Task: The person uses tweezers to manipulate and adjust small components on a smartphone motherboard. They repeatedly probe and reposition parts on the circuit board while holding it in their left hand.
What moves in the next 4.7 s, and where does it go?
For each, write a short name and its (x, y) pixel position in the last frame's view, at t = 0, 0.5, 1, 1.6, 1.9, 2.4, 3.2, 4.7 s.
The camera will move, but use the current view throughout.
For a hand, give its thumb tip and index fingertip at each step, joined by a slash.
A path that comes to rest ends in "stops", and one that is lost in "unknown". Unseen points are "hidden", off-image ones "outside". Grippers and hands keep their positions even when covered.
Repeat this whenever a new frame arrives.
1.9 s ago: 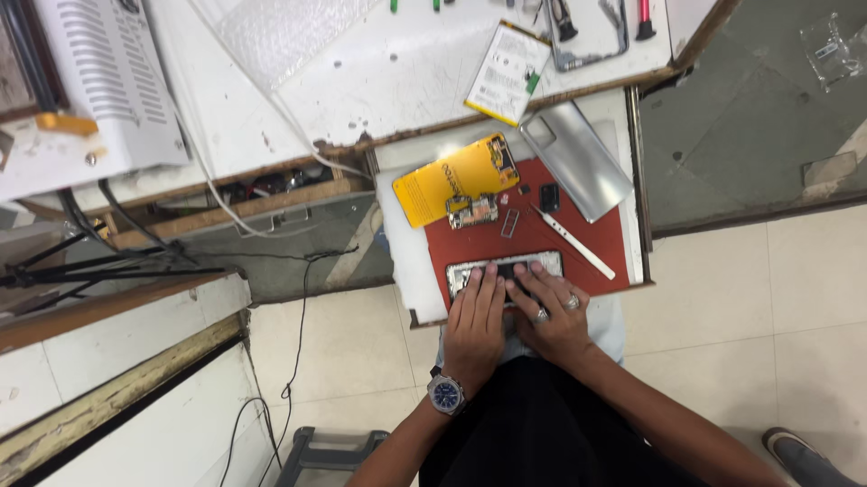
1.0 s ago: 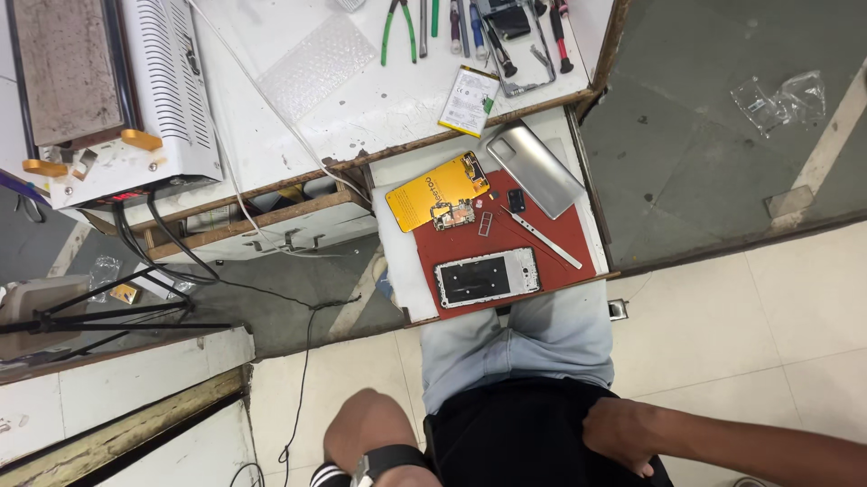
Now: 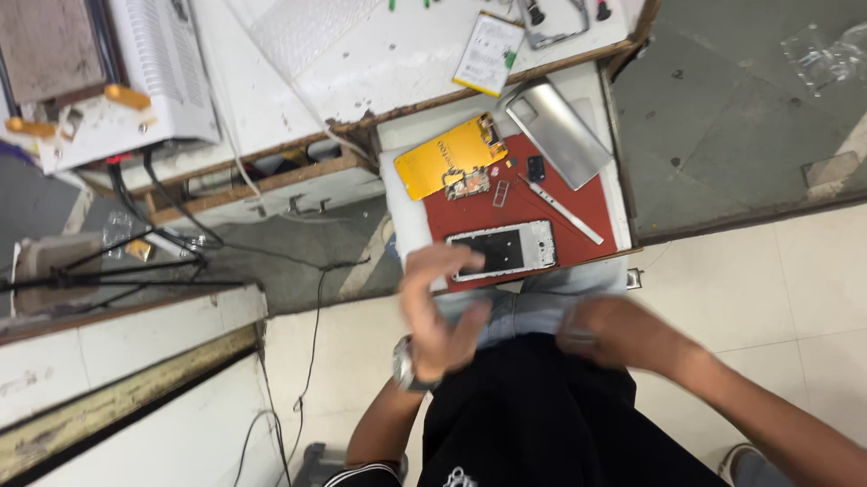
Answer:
smartphone motherboard: (466, 183) (466, 183) (466, 183) (515, 234) (526, 270) (522, 257) stops
left hand: (485, 283)/(459, 261) (492, 263)/(475, 244) (477, 207)/(453, 175) (490, 244)/(491, 244) (500, 263)/(491, 272) (508, 255)/(490, 226) (521, 256)/(515, 243) (520, 252)/(513, 236)
right hand: (574, 339)/(572, 334) (493, 137)/(470, 91) (538, 186)/(532, 175) (535, 235)/(550, 212) (537, 254)/(546, 254) (541, 242)/(554, 232) (546, 237)/(550, 228) (543, 229)/(549, 221)

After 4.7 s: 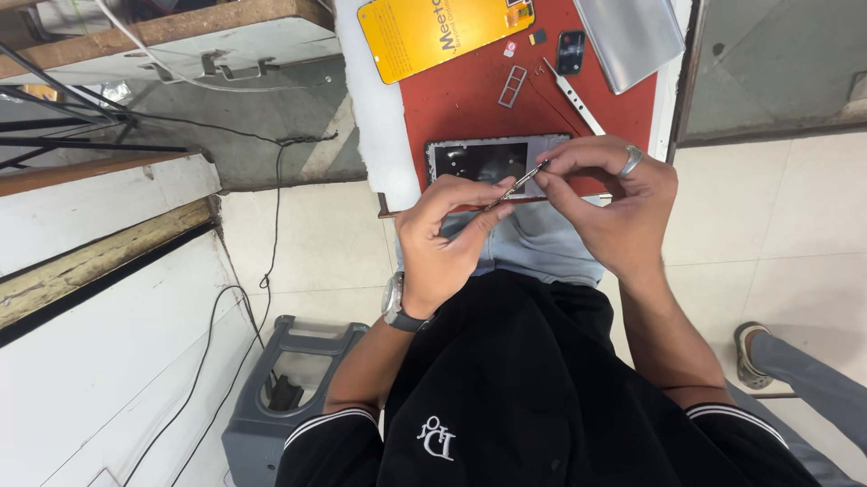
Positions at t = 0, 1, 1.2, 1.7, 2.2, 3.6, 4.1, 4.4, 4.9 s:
smartphone motherboard: (519, 184) (503, 182) (505, 190) (484, 209) (409, 258) (470, 188) (480, 192) stops
metal tweezers: (576, 100) (576, 100) (576, 100) (576, 100) (576, 100) (665, 122) (677, 189) (656, 190) (650, 192)
left hand: (507, 205)/(499, 185) (492, 208)/(474, 175) (491, 212)/(473, 180) (472, 220)/(462, 187) (431, 258)/(420, 239) (500, 183)/(486, 148) (512, 197)/(501, 160) (513, 196)/(500, 160) (509, 191)/(496, 160)
right hand: (545, 173)/(555, 165) (535, 176)/(551, 169) (536, 189)/(555, 182) (524, 218)/(540, 203) (452, 268)/(450, 255) (652, 141)/(661, 116) (635, 203)/(629, 175) (596, 185)/(605, 170) (593, 184)/(600, 170)

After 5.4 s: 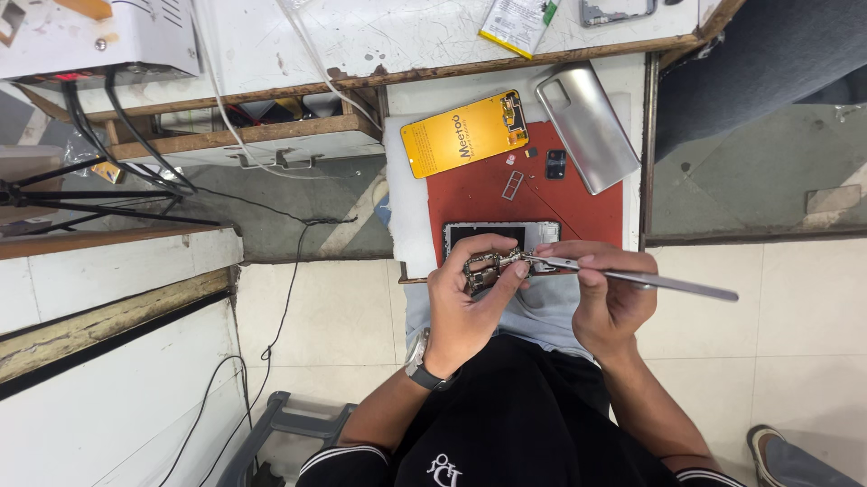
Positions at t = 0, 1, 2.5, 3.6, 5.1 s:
smartphone motherboard: (493, 266) (494, 267) (500, 263) (511, 264) (513, 268)
metal tweezers: (634, 277) (640, 274) (575, 199) stops
left hand: (521, 267)/(511, 244) (521, 268)/(511, 244) (520, 264)/(512, 245) (525, 269)/(516, 248) (527, 282)/(493, 243)
right hand: (591, 269)/(595, 258) (598, 267)/(601, 256) (532, 272)/(532, 244) (540, 260)/(549, 248) (539, 274)/(558, 232)

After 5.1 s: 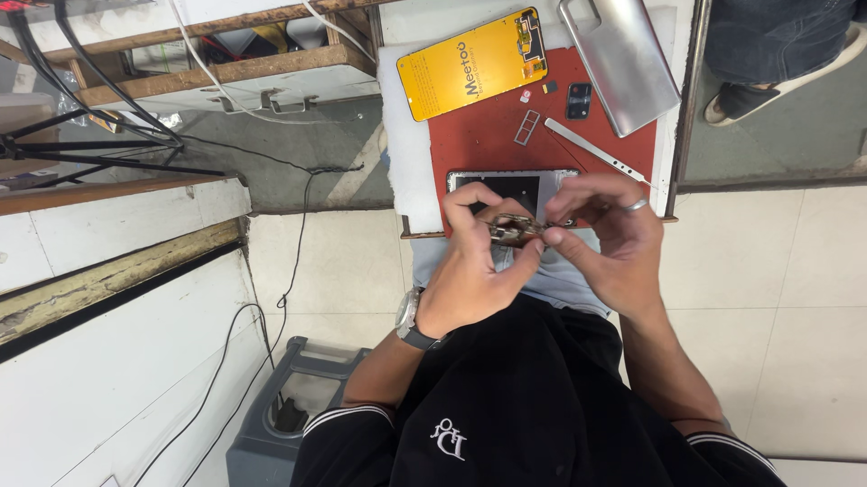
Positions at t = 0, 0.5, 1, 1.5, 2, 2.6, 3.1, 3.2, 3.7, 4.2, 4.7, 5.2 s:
smartphone motherboard: (519, 230) (541, 215) (533, 230) (527, 234) (517, 238) (439, 176) (467, 186) (491, 194) (513, 221) (512, 226) (518, 212) (517, 210)
left hand: (534, 245)/(496, 203) (523, 226)/(511, 194) (540, 237)/(534, 208) (537, 233)/(537, 214) (538, 231)/(538, 212) (437, 174)/(420, 154) (466, 184)/(450, 160) (487, 194)/(473, 168) (527, 219)/(526, 196) (530, 218)/(529, 198) (533, 213)/(525, 188) (529, 214)/(522, 188)
right hand: (549, 236)/(571, 189) (553, 231)/(585, 208) (557, 228)/(571, 220) (552, 233)/(570, 226) (555, 217)/(566, 216) (623, 175)/(635, 166) (569, 202)/(578, 190) (558, 210)/(573, 197) (545, 213)/(556, 206) (550, 203)/(558, 199) (551, 205)/(559, 195) (544, 211)/(550, 202)

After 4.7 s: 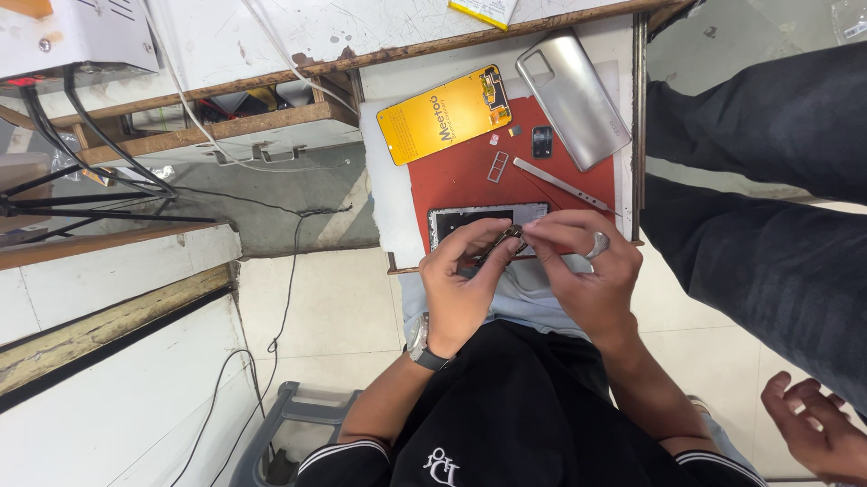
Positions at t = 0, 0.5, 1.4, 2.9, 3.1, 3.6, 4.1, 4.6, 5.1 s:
smartphone motherboard: (499, 243) (497, 241) (499, 235) (512, 252) stops
metal tweezers: (562, 185) (562, 185) (564, 182) (609, 285) (612, 283) (614, 283) stops
left hand: (512, 243)/(504, 220) (509, 245)/(501, 220) (497, 240)/(486, 209) (510, 254)/(499, 224) stops
right hand: (528, 236)/(535, 226) (522, 241)/(526, 233) (583, 208)/(582, 186) (550, 252)/(575, 255) (549, 252)/(577, 252) stops

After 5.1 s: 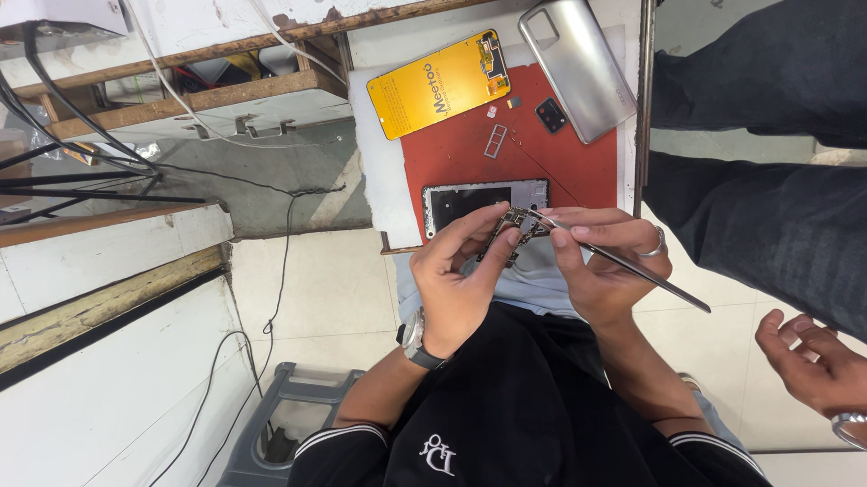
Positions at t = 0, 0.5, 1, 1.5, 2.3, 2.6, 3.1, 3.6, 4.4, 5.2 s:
smartphone motherboard: (515, 231) (514, 232) (514, 232) (513, 231) (512, 229) (513, 230) (513, 229) (512, 229) (495, 231) (500, 237)
metal tweezers: (623, 262) (623, 263) (620, 263) (619, 264) (617, 262) (617, 264) (617, 263) (613, 265) (553, 174) (546, 160)
right hand: (556, 230)/(585, 229) (555, 228)/(583, 226) (549, 233)/(576, 232) (547, 233)/(574, 231) (545, 234)/(574, 230) (548, 234)/(575, 232) (548, 232)/(576, 230) (545, 231)/(571, 229) (545, 193)/(561, 170) (530, 231)/(534, 214)

